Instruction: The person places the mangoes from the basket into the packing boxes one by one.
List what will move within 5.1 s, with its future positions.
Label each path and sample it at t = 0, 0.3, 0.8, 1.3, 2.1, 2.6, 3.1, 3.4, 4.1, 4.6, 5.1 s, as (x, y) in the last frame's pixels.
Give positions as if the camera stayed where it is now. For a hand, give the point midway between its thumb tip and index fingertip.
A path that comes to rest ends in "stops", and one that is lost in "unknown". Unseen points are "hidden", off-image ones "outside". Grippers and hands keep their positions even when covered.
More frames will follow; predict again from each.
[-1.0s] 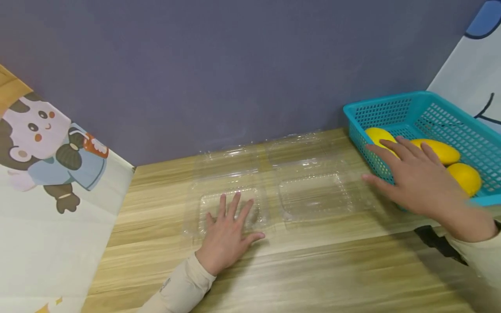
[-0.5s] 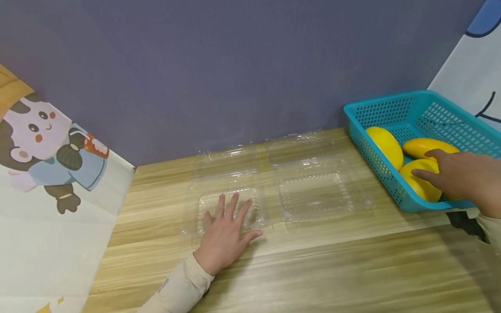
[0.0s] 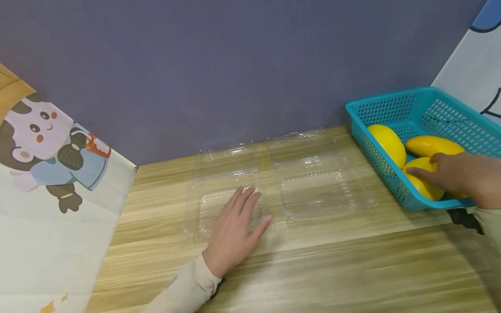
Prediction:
large yellow mango: (421, 177) (421, 176) (422, 176) (420, 176) (419, 174) (419, 173) (416, 160) (410, 150) (406, 146) (405, 145) (396, 145)
left hand: (268, 206) (281, 197) (289, 190) (288, 192) (288, 196) stops

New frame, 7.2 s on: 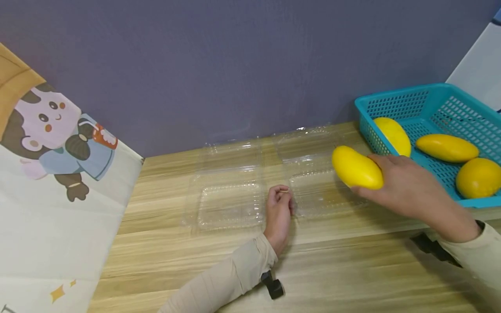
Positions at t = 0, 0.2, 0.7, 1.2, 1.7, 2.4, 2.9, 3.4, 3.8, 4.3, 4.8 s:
large yellow mango: (358, 170) (355, 172) (350, 179) (346, 182) (341, 185) (337, 187) (338, 189) (339, 189) (334, 190) (331, 190) (326, 190)
right hand: (364, 173) (361, 175) (354, 178) (349, 181) (345, 185) (344, 188) (345, 186) (350, 187) (345, 189) (341, 190) (336, 191)

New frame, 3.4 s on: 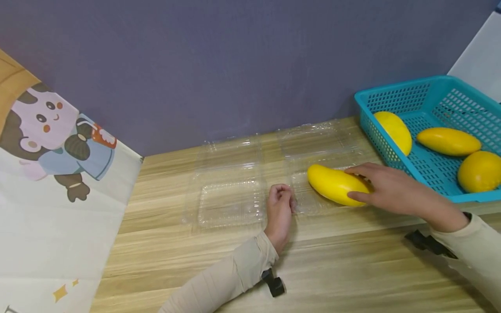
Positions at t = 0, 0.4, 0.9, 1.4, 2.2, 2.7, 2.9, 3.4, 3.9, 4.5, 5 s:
large yellow mango: (339, 185) (334, 186) (332, 187) (327, 187) (320, 187) stops
right hand: (350, 183) (346, 185) (342, 186) (337, 187) (330, 188) (330, 188) (330, 188) (330, 188) (331, 186) (367, 158) (421, 143)

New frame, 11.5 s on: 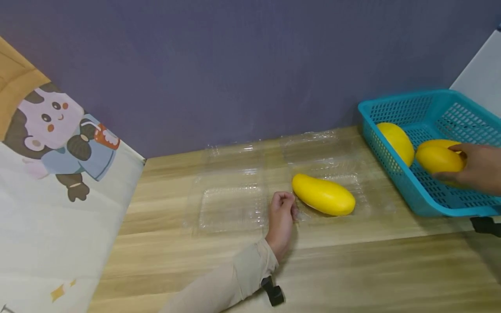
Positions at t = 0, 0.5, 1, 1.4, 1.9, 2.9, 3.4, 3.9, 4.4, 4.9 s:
orange-yellow mango: (441, 159) (440, 159) (437, 158) (433, 156) (421, 155) (385, 164) (348, 179) stops
right hand: (452, 161) (456, 162) (449, 156) (443, 153) (428, 153) (387, 166) (352, 180) stops

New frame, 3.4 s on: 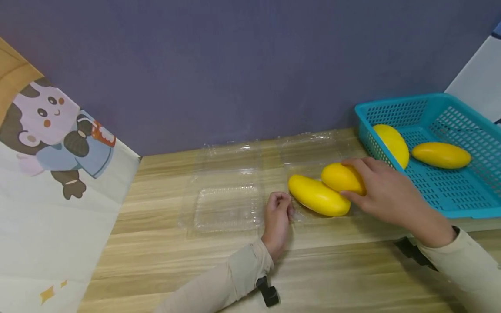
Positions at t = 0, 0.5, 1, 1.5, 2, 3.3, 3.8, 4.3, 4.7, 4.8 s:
right hand: (347, 180) (343, 179) (346, 178) (345, 179) (346, 182) (336, 186) (337, 186) unknown

